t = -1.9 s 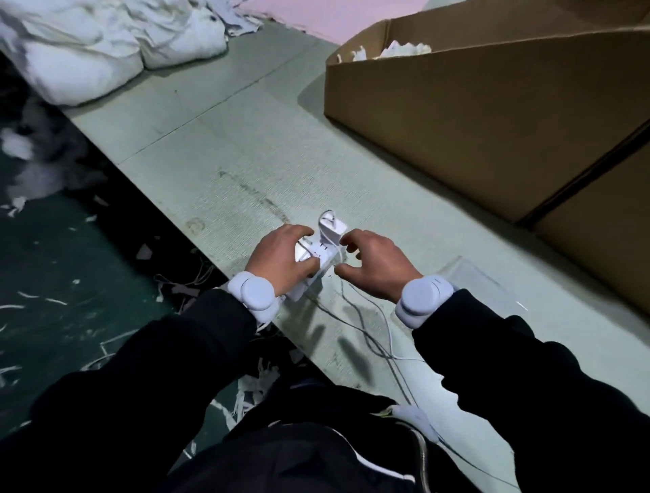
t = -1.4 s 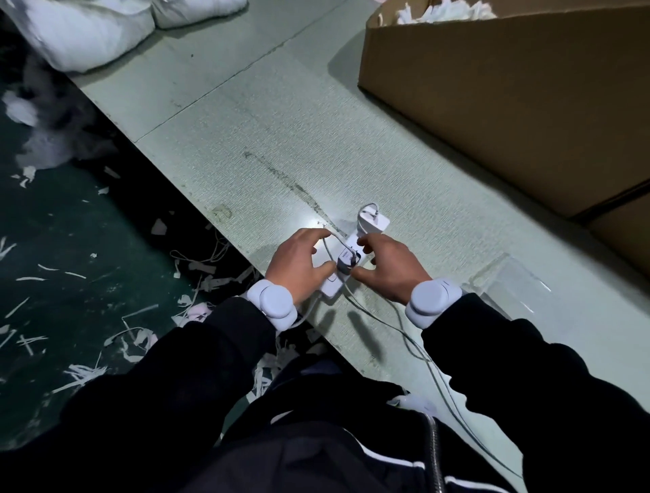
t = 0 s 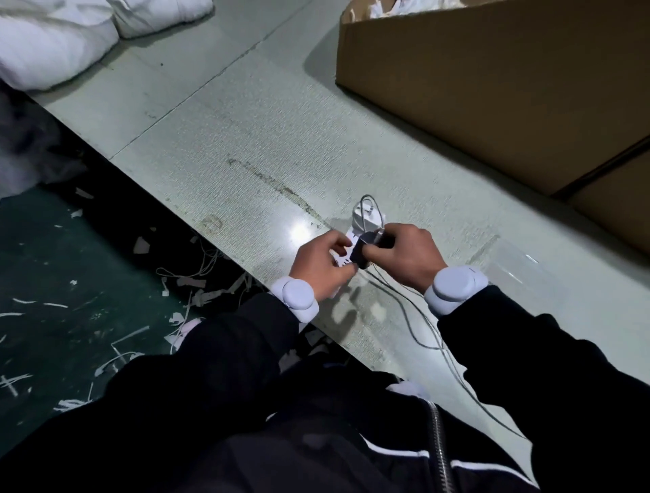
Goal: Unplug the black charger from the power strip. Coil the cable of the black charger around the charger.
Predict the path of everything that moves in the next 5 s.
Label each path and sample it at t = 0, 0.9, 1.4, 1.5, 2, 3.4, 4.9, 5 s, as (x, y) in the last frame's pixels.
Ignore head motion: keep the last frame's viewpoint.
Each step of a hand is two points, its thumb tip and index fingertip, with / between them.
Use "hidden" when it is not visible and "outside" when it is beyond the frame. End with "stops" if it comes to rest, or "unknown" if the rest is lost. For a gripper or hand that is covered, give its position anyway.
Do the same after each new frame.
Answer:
black charger with cable: (365, 249) (536, 329) (528, 298) (525, 300) (555, 343) (592, 294) (601, 277) (601, 273)
left hand: (358, 266)/(353, 246) (536, 344)/(543, 330) (530, 307)/(529, 293) (525, 309)/(518, 292) (546, 349)/(575, 334) (582, 291)/(603, 276) (587, 286)/(613, 264) (585, 283)/(604, 260)
right hand: (362, 249)/(373, 253) (565, 289)/(552, 299) (529, 350)/(522, 334) (540, 354)/(534, 340) (609, 328)/(603, 335) (619, 290)/(610, 305) (587, 302)/(562, 318) (572, 308)/(548, 322)

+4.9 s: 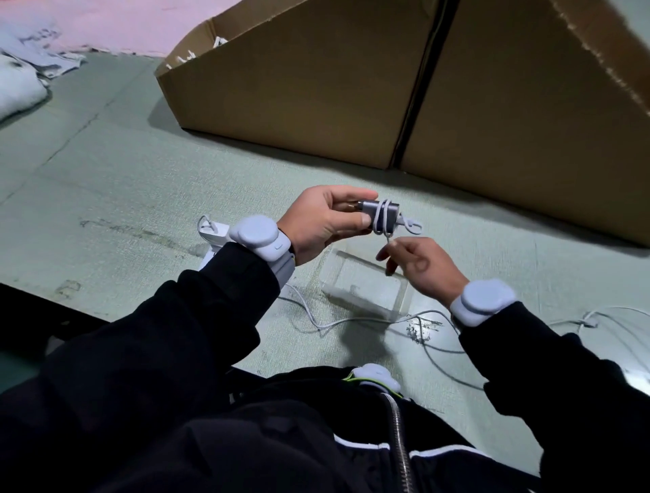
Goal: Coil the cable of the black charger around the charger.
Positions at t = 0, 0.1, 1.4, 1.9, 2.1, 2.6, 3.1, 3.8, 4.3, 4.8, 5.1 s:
black charger with cable: (379, 215) (377, 212) (377, 235) (364, 217) (356, 221) (369, 241) (379, 237) (362, 223) (363, 244) (375, 250) (376, 237)
left hand: (363, 225)/(374, 201) (364, 223)/(371, 200) (360, 243)/(373, 219) (353, 226)/(355, 206) (351, 231)/(348, 209) (360, 247)/(366, 225) (361, 245)/(375, 223) (352, 231)/(353, 211) (355, 250)/(362, 228) (361, 256)/(374, 236) (362, 244)/(373, 224)
right hand: (387, 241)/(379, 261) (378, 250)/(369, 268) (394, 227)/(393, 246) (364, 256)/(362, 272) (360, 254)/(363, 267) (382, 214)/(383, 220) (394, 219)/(390, 236) (362, 264)/(364, 278) (379, 234)/(382, 241) (394, 225)/(392, 232) (386, 229)/(380, 247)

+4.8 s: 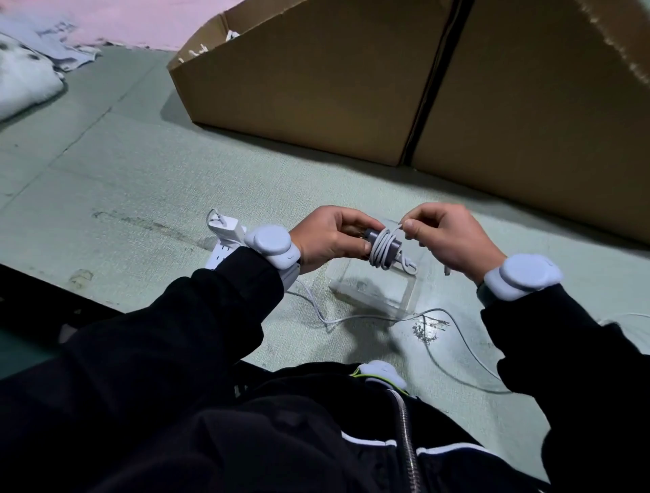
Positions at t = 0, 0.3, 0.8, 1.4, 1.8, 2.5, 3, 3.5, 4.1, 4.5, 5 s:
black charger with cable: (383, 247) (384, 234) (377, 223) (362, 206) (368, 205) (373, 210) (378, 223) (370, 247) (378, 245) (386, 244) (398, 245)
left hand: (369, 253)/(382, 232) (370, 241)/(382, 221) (369, 232)/(383, 208) (355, 216)/(362, 197) (359, 211)/(368, 196) (364, 218)/(374, 199) (369, 231)/(381, 208) (362, 254)/(375, 231) (370, 241)/(364, 221) (379, 251)/(379, 221) (384, 256)/(388, 230)
right hand: (402, 222)/(400, 230) (394, 226)/(387, 244) (382, 259)/(372, 265) (398, 232)/(383, 228) (403, 220)/(397, 232) (404, 215)/(396, 227) (406, 214)/(404, 226) (400, 217)/(395, 222) (391, 252)/(389, 236) (400, 252)/(402, 244) (411, 254)/(413, 245)

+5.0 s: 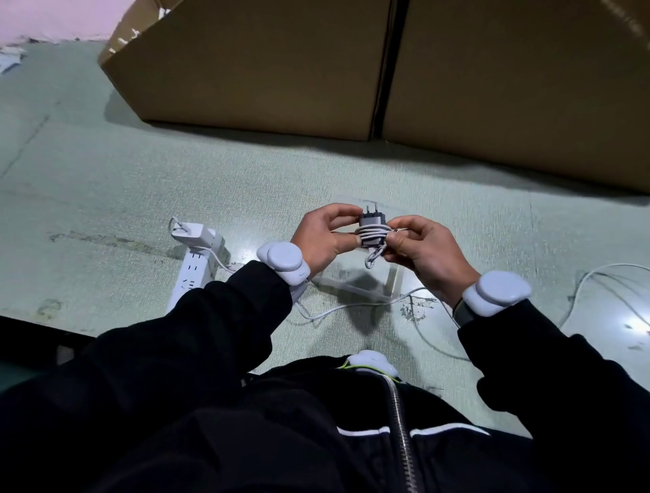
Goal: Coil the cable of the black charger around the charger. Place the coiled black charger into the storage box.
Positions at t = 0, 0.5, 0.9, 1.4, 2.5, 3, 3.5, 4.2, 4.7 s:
black charger with cable: (373, 231) (381, 253) (383, 258) (382, 261) (375, 265) hidden hidden hidden hidden
left hand: (360, 245)/(361, 216) (374, 263)/(376, 238) (376, 266)/(379, 244) (375, 267)/(380, 251) (361, 250)/(366, 241) (287, 229)/(289, 221) (163, 221)/(158, 209) (187, 266)/(186, 259) (192, 264)/(190, 256)
right hand: (387, 239)/(388, 229) (388, 268)/(392, 258) (386, 267)/(394, 259) (390, 267)/(400, 258) (381, 253)/(388, 248) (308, 241)/(312, 230) (213, 232)/(220, 212) (175, 238)/(195, 230) (176, 238)/(196, 234)

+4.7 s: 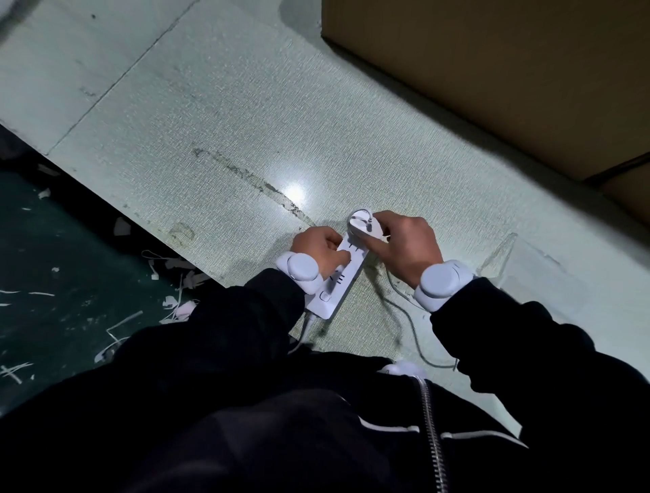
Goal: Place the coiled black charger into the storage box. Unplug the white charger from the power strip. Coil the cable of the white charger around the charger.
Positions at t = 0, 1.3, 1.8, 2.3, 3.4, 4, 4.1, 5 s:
white charger with cable: (365, 228) (447, 273) (489, 294) (520, 318) (621, 369) outside outside (624, 334)
left hand: (348, 256)/(342, 241) (430, 281)/(425, 265) (471, 293)/(473, 280) (503, 311)/(510, 300) (615, 354)/(608, 332) outside outside (616, 326)/(604, 303)
right hand: (355, 230)/(369, 228) (453, 289)/(444, 293) (556, 363)/(536, 387) (587, 393)/(566, 416) outside outside/(647, 383) outside/(645, 380) outside

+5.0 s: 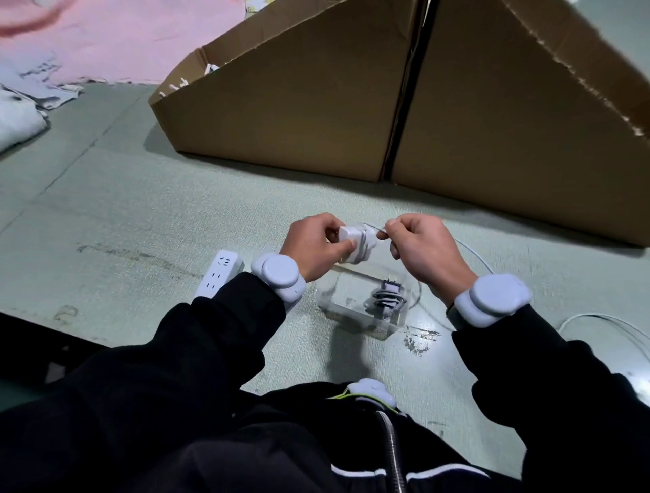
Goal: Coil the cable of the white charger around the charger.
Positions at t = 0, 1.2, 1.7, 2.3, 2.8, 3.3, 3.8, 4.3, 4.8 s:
white charger with cable: (356, 243) (372, 250) (365, 247) (359, 238) (351, 215) (344, 203) (364, 244) (359, 240) (348, 207)
left hand: (352, 240)/(344, 231) (361, 241)/(369, 243) (357, 243)/(355, 236) (351, 239)/(347, 227) (343, 218)/(339, 213) (329, 202)/(336, 202) (353, 236)/(367, 232) (355, 243)/(348, 236) (336, 207)/(336, 212)
right hand: (388, 220)/(380, 243) (390, 241)/(403, 255) (391, 220)/(385, 234) (390, 218)/(383, 231) (367, 230)/(355, 244) (369, 250)/(363, 272) (380, 232)/(399, 248) (380, 216)/(377, 242) (366, 239)/(357, 264)

